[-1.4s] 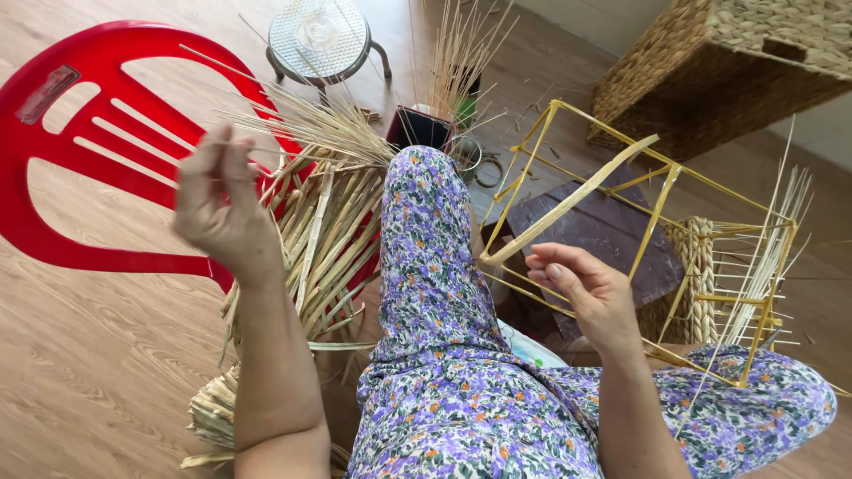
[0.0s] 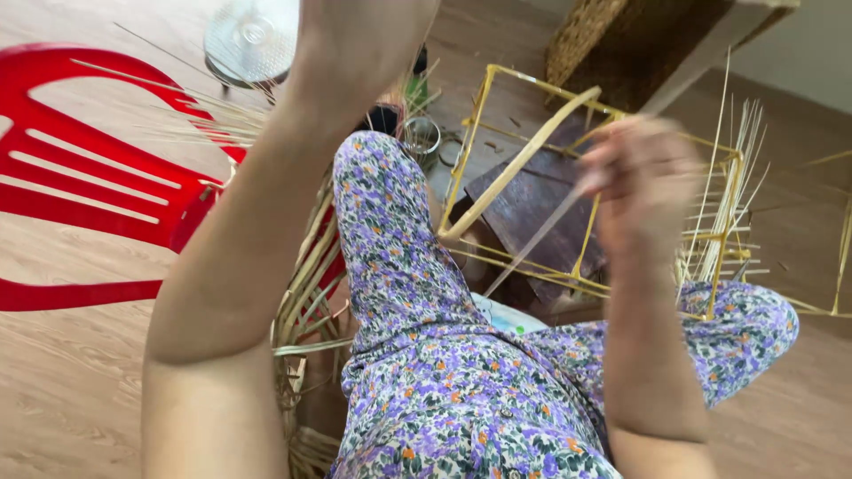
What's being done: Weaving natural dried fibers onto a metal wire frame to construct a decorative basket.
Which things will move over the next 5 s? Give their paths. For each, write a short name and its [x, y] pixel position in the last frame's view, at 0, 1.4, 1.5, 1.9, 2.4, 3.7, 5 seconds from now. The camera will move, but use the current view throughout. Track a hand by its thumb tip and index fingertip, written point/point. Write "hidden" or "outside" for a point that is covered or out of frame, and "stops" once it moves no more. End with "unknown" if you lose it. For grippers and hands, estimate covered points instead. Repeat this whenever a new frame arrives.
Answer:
yellow wire basket frame: [596, 193] [608, 181] [608, 179] [609, 185] [607, 181] [606, 181] [601, 184]
flat dried fiber strip: [516, 162] [493, 140] [487, 138] [483, 139] [479, 134] [491, 186] [514, 146]
thin pale reed stick: [586, 186] [507, 151] [503, 159] [470, 188] [471, 190] [460, 196] [462, 186]
left hand: [447, 30]/[424, 27] [457, 219]/[459, 219] [454, 218]/[456, 218] [453, 220]/[455, 218] [454, 218]/[454, 209] [456, 229]/[457, 230] [466, 222]/[454, 228]
right hand: [622, 137]/[602, 148] [527, 117]/[518, 127] [528, 119]/[519, 128] [476, 170]/[473, 180] [475, 182]/[471, 191] [483, 259]/[479, 260] [469, 238]/[474, 214]

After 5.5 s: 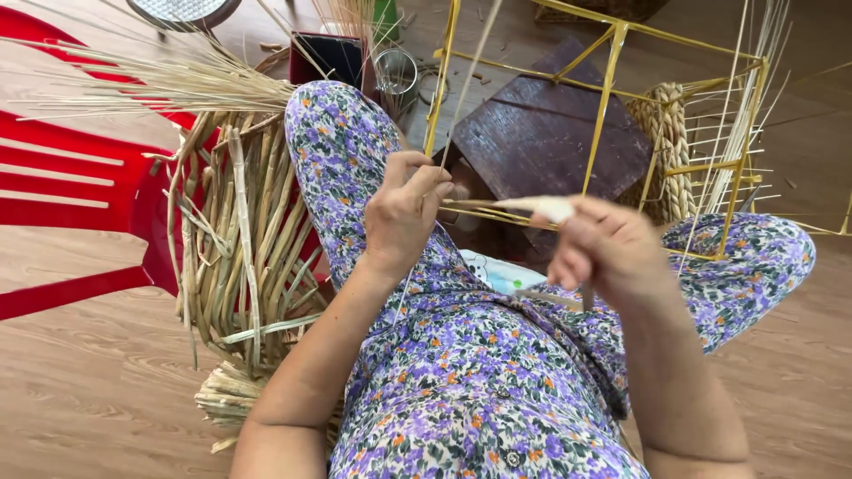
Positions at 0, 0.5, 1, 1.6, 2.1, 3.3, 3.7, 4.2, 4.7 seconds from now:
yellow wire basket frame: [599, 122] [583, 112] [593, 123] [589, 123] [581, 118] [594, 118] stops
flat dried fiber strip: [549, 209] [504, 74] [507, 88] [506, 82] [496, 86] [496, 86] [489, 91] [476, 97] [470, 97]
thin pale reed stick: hidden hidden hidden [47, 45] [258, 236] [622, 126] [631, 115] [487, 133] [483, 144]
left hand: [444, 183]/[440, 174] [453, 187]/[446, 188] [385, 162]/[384, 142] [112, 81]/[111, 85] [273, 302]/[283, 293] [444, 179]/[440, 147] [457, 180]/[453, 185] [453, 168]/[453, 173] [449, 164]/[450, 168]
right hand: [561, 216]/[537, 222] [635, 39]/[586, 63] [468, 156]/[463, 165] [472, 152]/[467, 168] [471, 159]/[494, 112] [820, 78]/[792, 75] [791, 39]/[759, 49] [540, 27]/[525, 39] [545, 28]/[532, 40]

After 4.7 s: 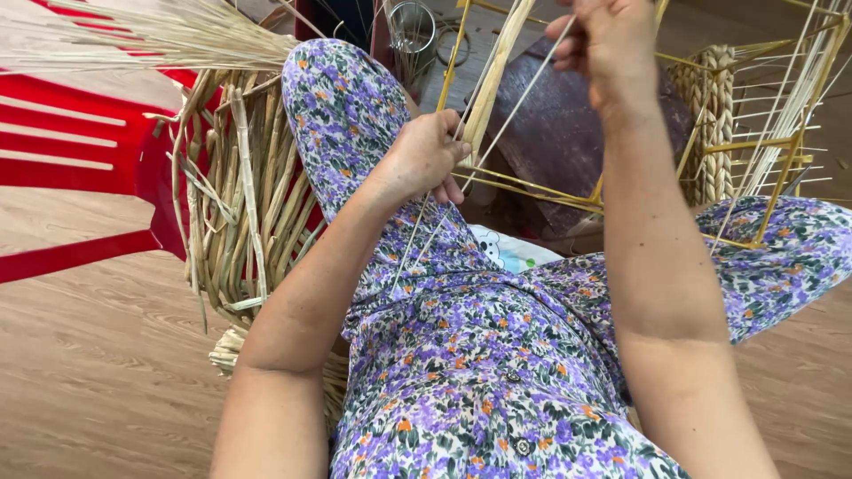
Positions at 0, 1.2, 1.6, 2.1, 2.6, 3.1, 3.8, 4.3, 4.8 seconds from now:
flat dried fiber strip: [495, 69] [504, 53] [461, 95] [547, 175] [533, 71] [529, 227] [689, 1] [568, 54] [547, 72]
thin pale reed stick: [459, 126] [468, 128] [460, 118] [464, 119] [477, 123] [484, 114] [478, 110] [475, 101] [468, 107]
thin pale reed stick: [506, 122] [495, 126] [476, 111] [474, 111] [487, 115] [481, 114] [489, 105] stops
thin pale reed stick: [765, 120] [765, 120] [765, 120] [765, 120] [765, 120] [765, 120] [765, 120] [772, 126] [737, 97]
left hand: [468, 144]/[469, 148] [461, 148]/[482, 148] [475, 149]/[475, 163] [483, 168]/[475, 161] [488, 160]/[474, 172] [482, 151]/[484, 160] [502, 171]/[502, 160] [490, 152]/[486, 165] [494, 150]/[488, 156]
right hand: outside/[569, 4] [480, 168]/[492, 117] [471, 169]/[471, 166] [570, 177]/[534, 192] [488, 189]/[511, 134] [539, 229]/[526, 240] [780, 38]/[731, 15] [745, 163]/[735, 168] outside

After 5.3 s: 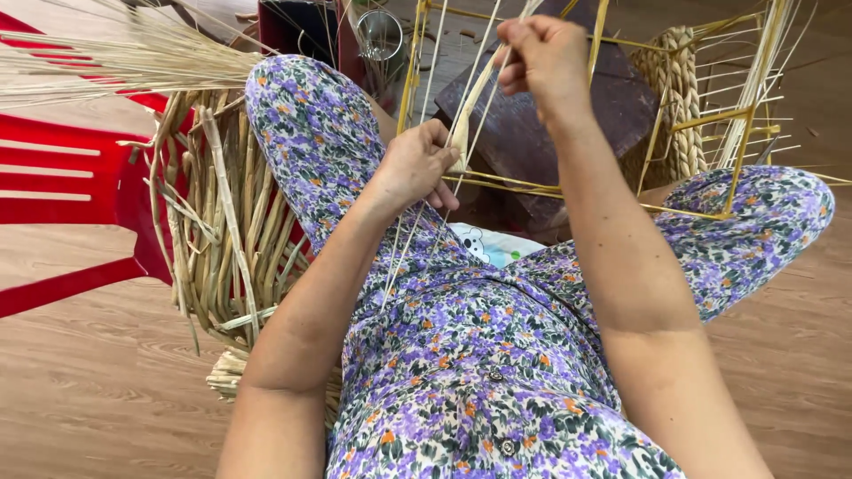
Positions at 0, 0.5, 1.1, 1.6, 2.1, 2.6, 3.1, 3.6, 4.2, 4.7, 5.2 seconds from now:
flat dried fiber strip: [479, 82] [479, 73] [492, 27] [523, 69] [517, 74] [522, 93] [516, 181] [518, 190] stops
thin pale reed stick: [423, 113] [423, 113] [422, 90] [418, 102] [424, 111] [425, 112] [428, 94] [434, 81] [447, 49] [435, 80] [430, 106]
thin pale reed stick: [457, 117] [455, 117] [460, 100] [456, 110] [454, 121] [457, 119] [465, 104] [473, 87] [490, 58] [479, 87] [474, 98]
thin pale reed stick: [486, 106] [472, 133] [486, 109] [477, 125] [472, 146] [470, 147] [480, 126] outside outside outside [644, 19]
left hand: [457, 148]/[454, 157] [457, 147]/[452, 154] [458, 144]/[454, 141] [456, 150]/[450, 144] [457, 150]/[462, 146] [463, 156]/[468, 160] [469, 151]/[466, 160] [472, 153]/[470, 163] [473, 157]/[469, 166] [467, 152]/[469, 160] [460, 170]/[454, 143]
right hand: [519, 20]/[506, 30] [500, 77]/[495, 68] [450, 206]/[442, 213] [458, 205]/[444, 213] [447, 225]/[436, 233] [463, 160]/[460, 150] [490, 173]/[478, 176] outside outside outside outside

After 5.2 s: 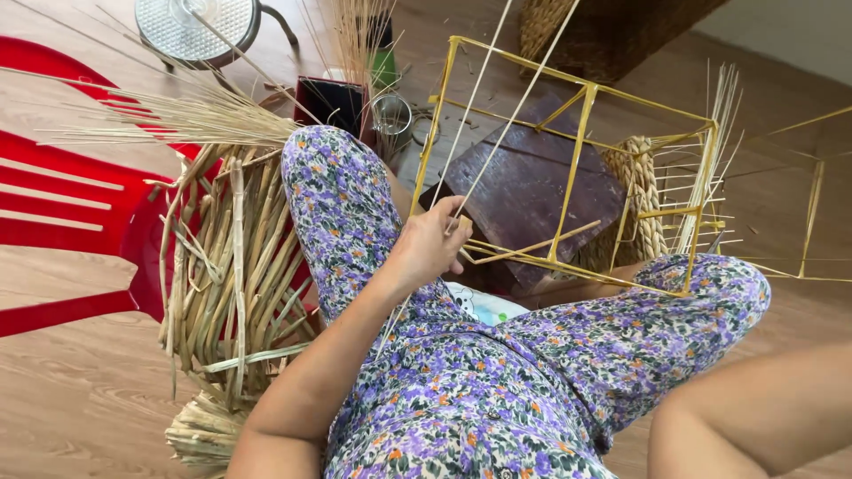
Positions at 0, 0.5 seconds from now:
thin pale reed stick: [608, 148] [561, 238]
left hand: [465, 231]/[460, 207] [561, 322]/[603, 310]
right hand: outside/[838, 182] [546, 233]/[559, 221]

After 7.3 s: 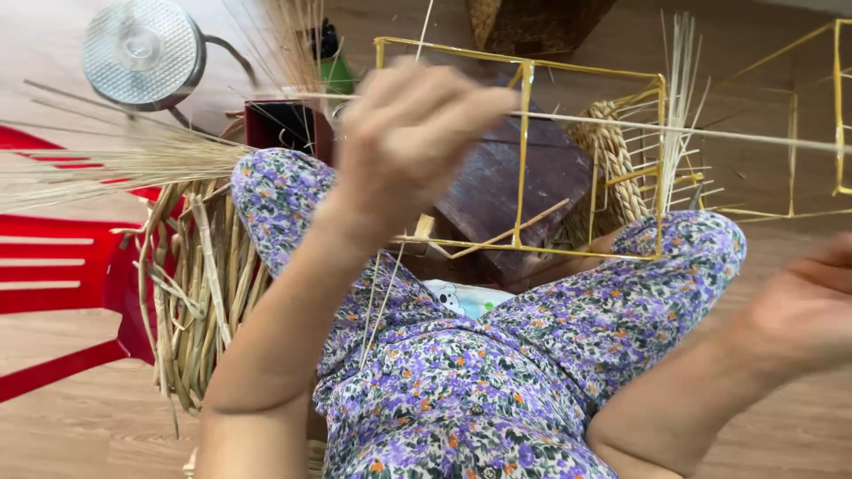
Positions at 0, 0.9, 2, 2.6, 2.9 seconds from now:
yellow wire basket frame: [522, 153] [522, 153] [526, 132] stops
flat dried fiber strip: [493, 239] [493, 239] [451, 160] [432, 172] [431, 176]
thin pale reed stick: [422, 37] [422, 37] [385, 166] stops
thin pale reed stick: [393, 282] [393, 282] [431, 158] [421, 166] [417, 158]
thin pale reed stick: [599, 122] [657, 163] [432, 188] [426, 199] [426, 195]
left hand: [491, 114]/[511, 100] [467, 214]/[482, 187] [421, 204]/[416, 201] stops
right hand: outside [759, 143]/[759, 142] [471, 216]/[464, 226] [411, 281]/[413, 295] [416, 264]/[406, 263]

